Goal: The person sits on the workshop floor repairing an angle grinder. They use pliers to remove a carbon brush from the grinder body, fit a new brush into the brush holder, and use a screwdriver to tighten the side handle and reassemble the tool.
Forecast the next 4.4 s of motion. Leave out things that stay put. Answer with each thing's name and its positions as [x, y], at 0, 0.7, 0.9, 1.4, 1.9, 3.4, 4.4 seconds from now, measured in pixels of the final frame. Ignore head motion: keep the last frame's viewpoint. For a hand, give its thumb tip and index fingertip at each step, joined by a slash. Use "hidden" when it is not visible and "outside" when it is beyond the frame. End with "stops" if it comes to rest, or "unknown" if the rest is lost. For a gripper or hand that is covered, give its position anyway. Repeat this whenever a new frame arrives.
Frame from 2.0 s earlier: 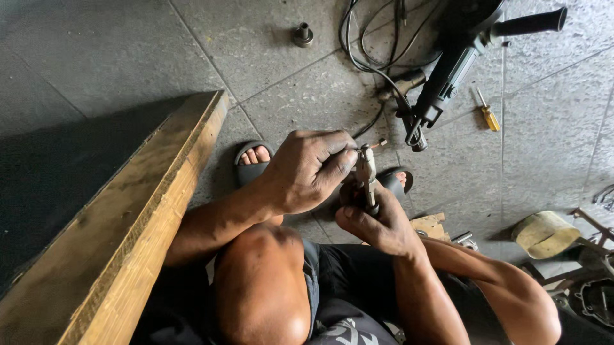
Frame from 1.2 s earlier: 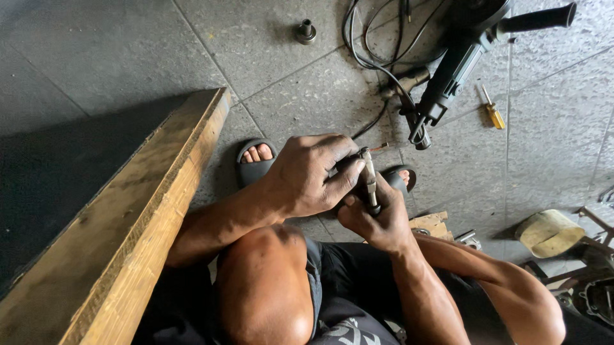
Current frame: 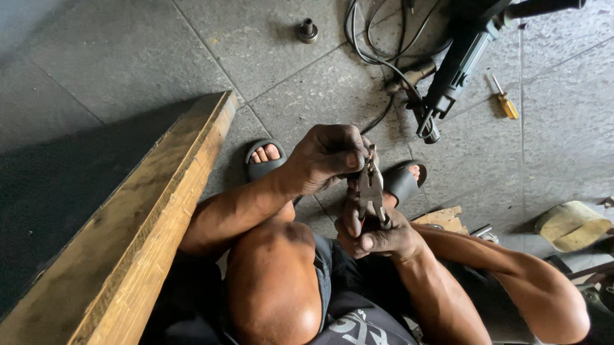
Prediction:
red-handled pliers: [371, 187] [409, 162] [392, 172] [375, 186] [347, 135] [344, 128] [344, 128]
teal angle grinder: [463, 58] [463, 58] [463, 58] [463, 58] [463, 58] [499, 39] [426, 88]
carbon brush with copper lead: [371, 150] [421, 126] [403, 133] [368, 150] [339, 105] hidden hidden
left hand: [357, 159]/[359, 161] [350, 159]/[338, 155] [336, 138]/[332, 127] [364, 156]/[380, 143] [337, 107]/[333, 112] [350, 99]/[363, 97] [314, 148]/[308, 156]
right hand: [368, 245]/[359, 234] [379, 197]/[380, 185] [370, 219]/[369, 205] [381, 229]/[359, 217] [335, 157]/[337, 148] [448, 24]/[480, 23] [437, 101]/[365, 85]

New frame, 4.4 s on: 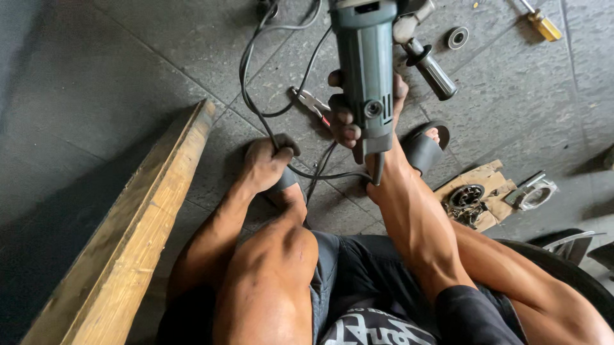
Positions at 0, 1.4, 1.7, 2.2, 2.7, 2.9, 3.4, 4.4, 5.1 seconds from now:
teal angle grinder: [366, 62] outside [432, 1] [439, 14] stops
carbon brush with copper lead: hidden hidden hidden [441, 89] [456, 93] [454, 94] [459, 104] [460, 110] [468, 109]
small coil spring: hidden hidden hidden [468, 81] [462, 93] [457, 94] [467, 104] [464, 110] [472, 109]
left hand: [297, 140]/[295, 148] outside/[388, 12] [415, 3]/outside [431, 94]/[436, 54] [447, 94]/[460, 56] [448, 97]/[463, 58] [455, 109]/[479, 50] [458, 113]/[455, 106] [460, 111]/[456, 106]
right hand: [411, 58]/[316, 63] outside outside [476, 84]/[473, 77] [469, 96]/[468, 87] [465, 100]/[466, 89] [462, 113]/[469, 100] [466, 117]/[470, 103] [484, 114]/[490, 107]

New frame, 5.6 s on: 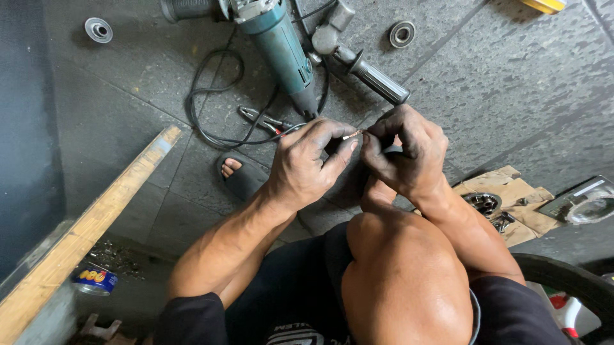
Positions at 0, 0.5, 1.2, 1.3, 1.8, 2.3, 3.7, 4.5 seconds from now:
teal angle grinder: [277, 46] [277, 46] [277, 46] [277, 46] [277, 46] [277, 46] [276, 80] [280, 80]
carbon brush with copper lead: [352, 135] [349, 142] [352, 145] [351, 142] [352, 138] [364, 117] [324, 121] [326, 125]
small coil spring: [360, 132] [357, 139] [360, 143] [360, 140] [360, 137] [373, 115] [327, 121] hidden
left hand: [352, 140]/[349, 131] [349, 146]/[344, 136] [352, 148]/[349, 137] [351, 146]/[349, 134] [351, 143]/[349, 131] [322, 79]/[281, 51] [295, 88]/[287, 67] [301, 92]/[292, 69]
right hand: [366, 134]/[380, 134] [367, 144]/[370, 138] [365, 148]/[372, 146] [367, 151]/[373, 144] [365, 143]/[367, 137] [375, 121]/[378, 115] [334, 131]/[341, 121] [334, 126]/[340, 126]

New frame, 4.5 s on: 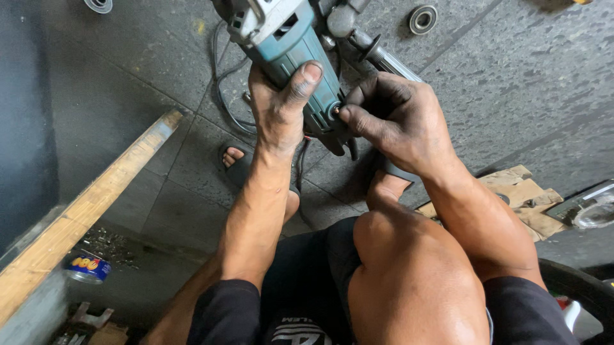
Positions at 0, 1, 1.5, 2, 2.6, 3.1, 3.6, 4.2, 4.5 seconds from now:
teal angle grinder: [291, 59] [288, 58] [291, 55] [294, 54] [300, 49] [306, 51] stops
carbon brush with copper lead: [337, 111] [333, 110] [335, 110] [336, 111] [354, 112] [343, 107] [343, 105] [343, 105] hidden
small coil spring: hidden hidden hidden [343, 108] [368, 109] [354, 104] [351, 101] hidden hidden
left hand: [313, 73]/[302, 49] [307, 77]/[294, 48] [308, 73]/[297, 45] [308, 76]/[302, 50] [308, 69]/[304, 32] [317, 72]/[308, 44] stops
right hand: [345, 112]/[352, 112] [337, 125]/[341, 107] [342, 120]/[347, 107] [350, 120]/[358, 108] [379, 118]/[385, 115] [366, 114]/[370, 106] [360, 110]/[364, 102] [355, 111]/[363, 98] [353, 112]/[358, 97]

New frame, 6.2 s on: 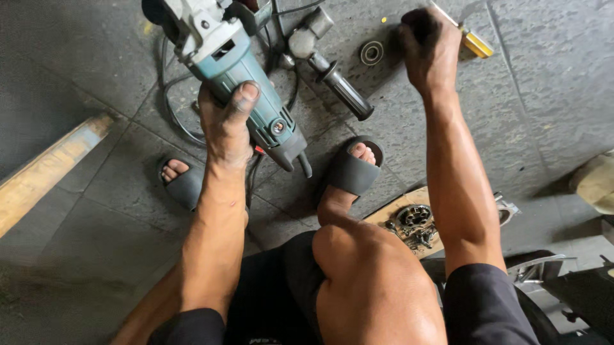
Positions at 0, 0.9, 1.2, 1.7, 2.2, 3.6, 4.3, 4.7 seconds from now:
teal angle grinder: [237, 79] [266, 43] [275, 33] [280, 26] stops
small black brush cap: hidden hidden hidden hidden outside hidden [392, 81] [387, 87]
left hand: [250, 89]/[243, 65] [292, 18]/outside outside outside [281, 13]/outside [365, 33]/[371, 36] [387, 97]/[395, 68] [384, 98]/[388, 76]
right hand: [387, 1]/outside outside outside outside outside outside [390, 93]/[396, 72] [394, 96]/[388, 75]

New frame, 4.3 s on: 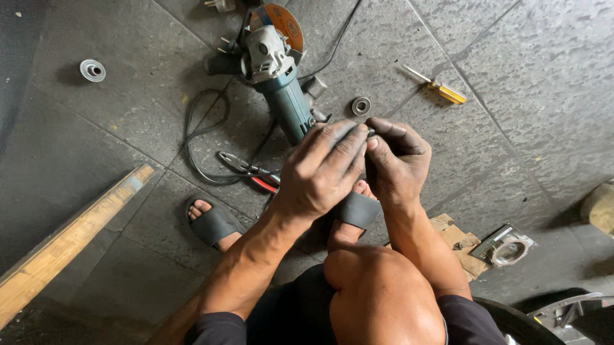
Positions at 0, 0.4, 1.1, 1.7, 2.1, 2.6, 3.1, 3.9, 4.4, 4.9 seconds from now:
teal angle grinder: [283, 94] [283, 94] [283, 94] [279, 110] [281, 121] [283, 121] [283, 122] [291, 121] stops
small black brush cap: [370, 131] [367, 136] [354, 143] [332, 145] [321, 152] [318, 155] [316, 158] [323, 158] [322, 163] [325, 162]
left hand: [361, 145]/[362, 125] [358, 146]/[358, 130] [301, 113]/[290, 108] [306, 113]/[281, 106] [305, 130]/[273, 117] [308, 133]/[276, 119] [307, 136]/[279, 121] [313, 135]/[288, 119] [297, 144]/[285, 120] [312, 143]/[290, 123]
right hand: [371, 141]/[374, 124] [374, 143]/[368, 127] [360, 144]/[352, 132] [324, 140]/[323, 128] [319, 153]/[318, 142] [321, 159]/[321, 150] [322, 160]/[321, 150] [328, 162]/[327, 150] [328, 167]/[326, 155] [331, 169]/[328, 156]

